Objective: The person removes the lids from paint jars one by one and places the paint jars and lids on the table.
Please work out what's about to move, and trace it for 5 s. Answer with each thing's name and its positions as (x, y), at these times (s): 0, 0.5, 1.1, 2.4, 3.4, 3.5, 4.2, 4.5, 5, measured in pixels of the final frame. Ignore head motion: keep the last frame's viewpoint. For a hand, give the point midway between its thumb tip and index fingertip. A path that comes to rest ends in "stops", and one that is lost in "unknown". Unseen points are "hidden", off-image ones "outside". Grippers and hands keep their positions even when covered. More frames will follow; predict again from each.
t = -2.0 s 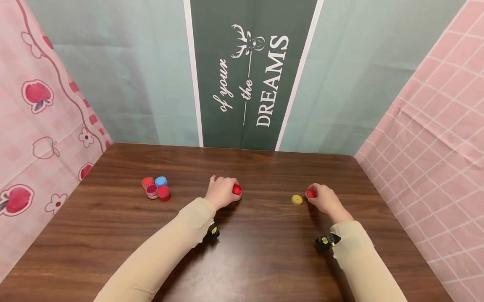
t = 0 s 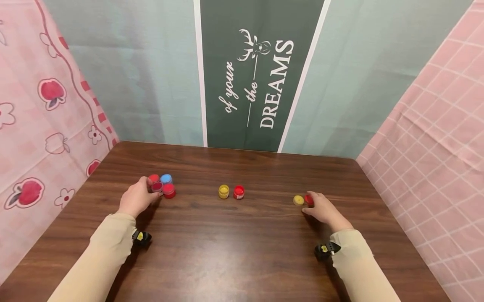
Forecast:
dark magenta paint jar: (157, 189) (154, 186) (203, 184) (244, 204) (243, 203) (242, 203) (242, 215) (244, 204) (242, 200)
dark magenta jar lid: (157, 185) (153, 184) (203, 179) (244, 201) (244, 200) (243, 201) (243, 212) (245, 200) (244, 196)
left hand: (157, 191) (155, 188) (211, 186) (250, 213) (253, 214) (252, 214) (251, 227) (252, 210) (251, 207)
right hand: (312, 202) (298, 195) (246, 195) (243, 209) (239, 209) (239, 211) (240, 221) (242, 206) (243, 197)

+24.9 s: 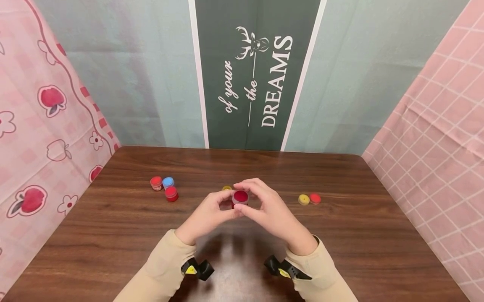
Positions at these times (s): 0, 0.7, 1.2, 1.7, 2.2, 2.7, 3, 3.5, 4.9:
dark magenta paint jar: (240, 201) (239, 202) (240, 202) (240, 204) (239, 202) (240, 204) (239, 204) (242, 205) (250, 209)
dark magenta jar lid: (240, 196) (240, 197) (241, 197) (241, 199) (241, 197) (241, 199) (241, 199) (243, 200) (259, 200)
left hand: (250, 208) (249, 208) (249, 208) (251, 208) (249, 207) (249, 209) (250, 210) (251, 210) (261, 214)
right hand: (238, 200) (238, 201) (238, 203) (241, 203) (239, 203) (240, 205) (240, 206) (243, 207) (261, 203)

